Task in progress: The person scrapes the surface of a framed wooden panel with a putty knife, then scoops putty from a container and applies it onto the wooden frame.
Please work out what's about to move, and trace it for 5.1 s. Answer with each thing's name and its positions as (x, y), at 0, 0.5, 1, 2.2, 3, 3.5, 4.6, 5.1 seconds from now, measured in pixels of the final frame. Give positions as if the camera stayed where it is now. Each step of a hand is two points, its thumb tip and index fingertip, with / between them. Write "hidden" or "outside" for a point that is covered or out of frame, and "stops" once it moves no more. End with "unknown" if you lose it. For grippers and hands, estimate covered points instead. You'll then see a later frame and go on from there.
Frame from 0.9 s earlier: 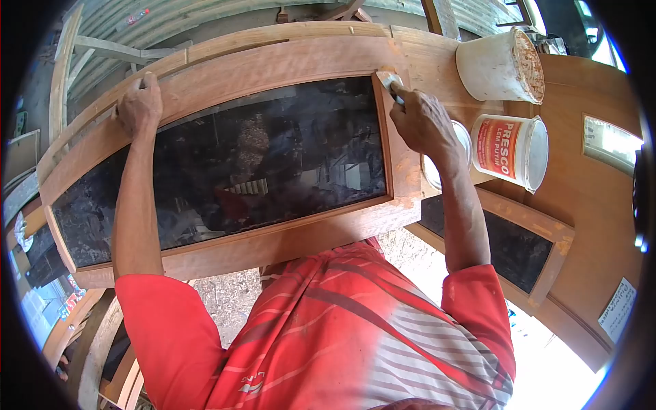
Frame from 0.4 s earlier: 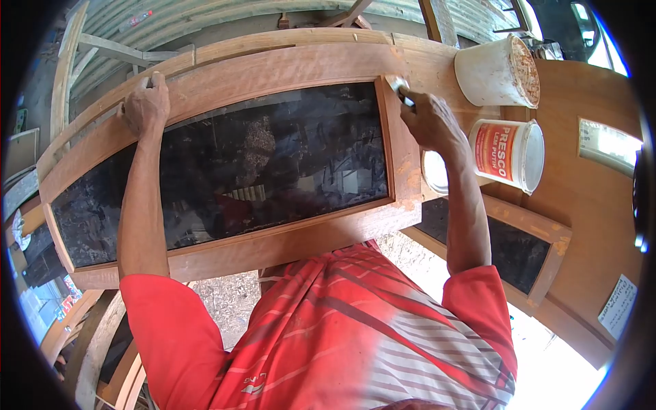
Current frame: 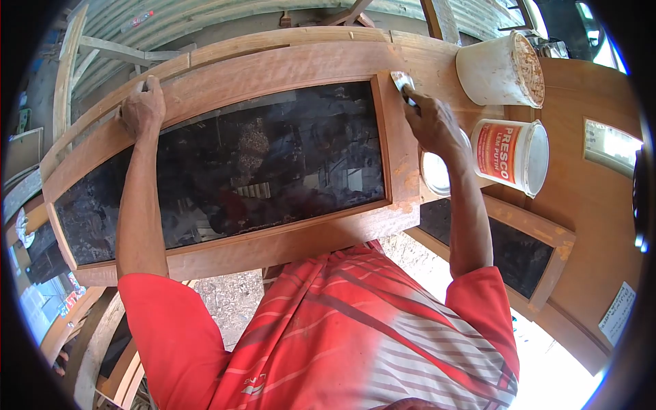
wooden framed panel with dark glass: (234, 166) (234, 166) (234, 166) (234, 166) (234, 166) (234, 166) (191, 177) (211, 166)
putty knife: (407, 90) (399, 94) (412, 71) (424, 215) (400, 220) (365, 255) (409, 216) (417, 222)
left hand: (150, 77)/(149, 87) (148, 78)/(145, 87) (147, 79)/(141, 89) (183, 121)/(169, 102) (242, 288)/(233, 279) (171, 267)/(181, 253) (168, 268)/(179, 250) (121, 277)/(129, 265)
right hand: (411, 105)/(409, 94) (407, 102)/(403, 98) (411, 88)/(408, 84) (426, 230)/(420, 208) (414, 229)/(401, 229) (372, 264)/(367, 266) (404, 229)/(399, 209) (407, 217)/(403, 220)

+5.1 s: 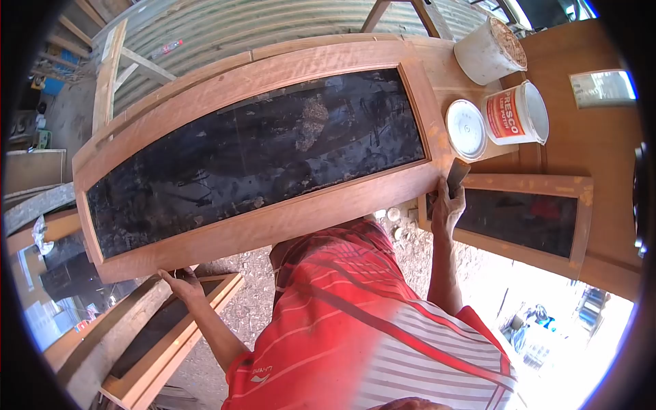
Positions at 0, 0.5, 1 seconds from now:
wooden framed panel with dark glass: (269, 152) (273, 145) (301, 145)
left hand: (158, 269)/(168, 259) (172, 262)/(178, 279) (227, 262)/(213, 227)

